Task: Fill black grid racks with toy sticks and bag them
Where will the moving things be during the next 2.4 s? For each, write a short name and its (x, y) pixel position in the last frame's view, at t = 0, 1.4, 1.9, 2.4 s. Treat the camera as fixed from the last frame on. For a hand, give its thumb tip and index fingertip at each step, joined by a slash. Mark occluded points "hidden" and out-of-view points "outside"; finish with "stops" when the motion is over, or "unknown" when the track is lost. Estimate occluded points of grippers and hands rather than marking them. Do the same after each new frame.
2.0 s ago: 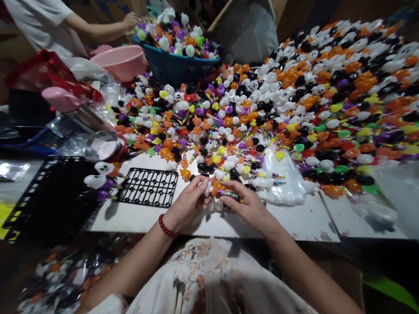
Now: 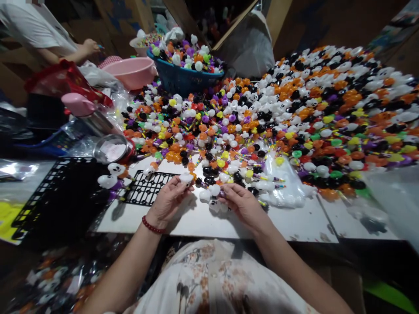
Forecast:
bunch of white and orange toy sticks: (185, 181) (201, 202) (171, 179) (172, 171)
white ghost toy stick: (217, 191) (208, 204) (178, 178) (179, 171)
left hand: (188, 184)/(186, 180) (203, 203)/(205, 207) (171, 179)/(171, 176) (176, 169)/(176, 170)
right hand: (224, 188)/(221, 188) (213, 206)/(210, 206) (207, 171)/(200, 169) (201, 155)/(198, 154)

